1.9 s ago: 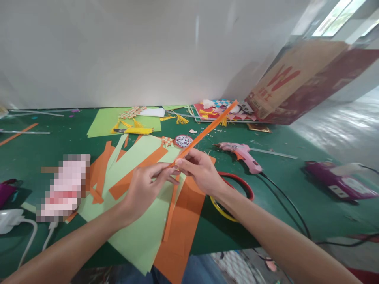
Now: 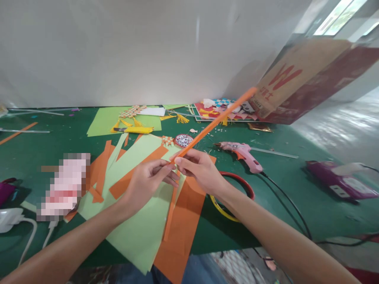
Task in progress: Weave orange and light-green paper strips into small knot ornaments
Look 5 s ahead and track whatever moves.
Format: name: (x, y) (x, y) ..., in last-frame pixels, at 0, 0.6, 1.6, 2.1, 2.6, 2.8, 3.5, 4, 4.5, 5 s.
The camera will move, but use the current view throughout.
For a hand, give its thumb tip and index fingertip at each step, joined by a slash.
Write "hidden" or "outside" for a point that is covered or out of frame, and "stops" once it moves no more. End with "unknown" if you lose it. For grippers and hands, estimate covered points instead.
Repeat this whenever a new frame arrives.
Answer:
long orange paper strip: (212, 126) (206, 124) (189, 133) (185, 129) (150, 140) (140, 155) (155, 178) (181, 210) (176, 214) (170, 219)
left hand: (177, 163)/(178, 172) (170, 158)/(178, 178) (175, 164)/(178, 175) (177, 166)/(180, 176) (170, 158)/(166, 165) (165, 154)/(162, 161) (171, 160)/(175, 164) (181, 173)/(181, 186) (180, 172)/(182, 185) (182, 173)/(182, 188)
right hand: (175, 157)/(176, 163) (181, 150)/(190, 162) (175, 158)/(175, 166) (174, 157)/(175, 166) (170, 166)/(177, 175) (173, 158)/(177, 164) (187, 151)/(197, 161) (173, 164)/(184, 169) (173, 162)/(183, 168) (174, 170)/(184, 171)

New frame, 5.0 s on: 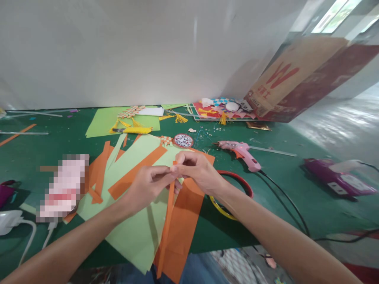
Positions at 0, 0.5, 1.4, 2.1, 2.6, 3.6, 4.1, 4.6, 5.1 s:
long orange paper strip: (168, 219) (167, 219) (167, 220) (169, 215) (171, 211) (166, 209) (166, 215) (163, 217) (161, 221)
right hand: (172, 170)/(182, 171) (172, 167)/(181, 170) (171, 168)/(183, 170) (172, 161)/(180, 167) (172, 162)/(184, 169) (177, 159)/(185, 164) (175, 161)/(184, 167) (173, 170)/(178, 171) (182, 174)/(184, 174)

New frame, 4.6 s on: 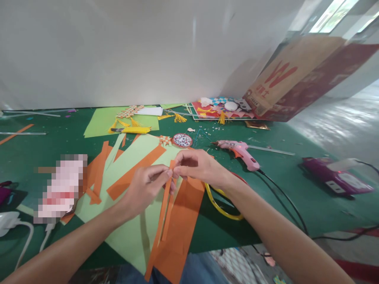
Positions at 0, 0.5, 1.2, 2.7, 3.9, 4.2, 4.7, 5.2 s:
long orange paper strip: (162, 218) (159, 221) (165, 216) (167, 202) (167, 185) (166, 182) (169, 175) (171, 171)
left hand: (173, 171)/(173, 188) (176, 177)/(175, 194) stops
right hand: (172, 170)/(177, 171) (181, 174)/(183, 174) (171, 168)/(182, 172) (171, 168)/(180, 172) (171, 169)/(178, 174) (171, 167)/(178, 172) (170, 165)/(178, 170) (173, 164)/(178, 169)

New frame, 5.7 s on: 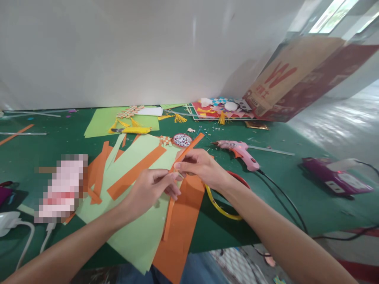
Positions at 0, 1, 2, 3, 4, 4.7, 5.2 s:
long orange paper strip: (174, 167) (177, 162) (176, 154) (176, 154) (176, 148) (169, 157) (167, 156)
left hand: (178, 173)/(178, 191) (177, 172)/(180, 186) (176, 170)/(179, 189) (176, 171)/(181, 190) (176, 172)/(183, 189) (174, 164)/(168, 175) (175, 167)/(166, 178)
right hand: (173, 166)/(179, 172) (175, 161)/(180, 165) (171, 165)/(177, 170) (170, 164)/(181, 168) (169, 168)/(178, 171) (164, 177)/(174, 180) (164, 183)/(174, 183)

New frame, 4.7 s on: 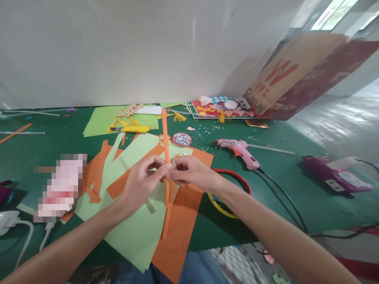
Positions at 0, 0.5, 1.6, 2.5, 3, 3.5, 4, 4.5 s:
long orange paper strip: (167, 156) (165, 155) (149, 146) (152, 144) (144, 142) (125, 130) (170, 137) (176, 130)
left hand: (172, 163)/(166, 174) (173, 166)/(165, 177) (163, 156)/(158, 169) (168, 162)/(163, 176) (160, 154)/(155, 166) (147, 141)/(142, 155) (167, 158)/(162, 173) (170, 164)/(166, 176)
right hand: (162, 176)/(173, 179) (162, 183)/(172, 182) (161, 187)/(175, 186) (168, 172)/(172, 175) (169, 176)/(170, 177) (169, 176)/(171, 178) (166, 166)/(176, 170) (170, 161)/(177, 165)

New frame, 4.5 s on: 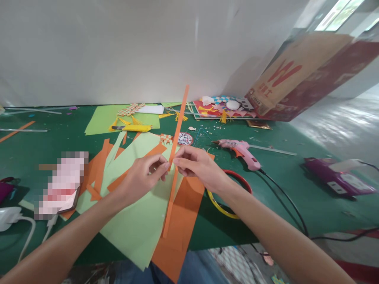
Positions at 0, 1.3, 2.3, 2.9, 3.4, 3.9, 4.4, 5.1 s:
long orange paper strip: (178, 129) (188, 146) (180, 157) (175, 166) (172, 173) (165, 182) (162, 187) (142, 185)
left hand: (171, 163)/(167, 174) (173, 170)/(167, 182) (173, 170)/(168, 184) (173, 171)/(167, 185) (172, 174)/(166, 187) (172, 174)/(167, 189) (175, 174)/(168, 190) (168, 163)/(162, 179)
right hand: (171, 160)/(178, 164) (183, 162)/(184, 161) (179, 170)/(180, 172) (178, 170)/(178, 171) (179, 167)/(179, 167) (180, 165)/(181, 164) (182, 162)/(182, 160) (192, 150)/(195, 151)

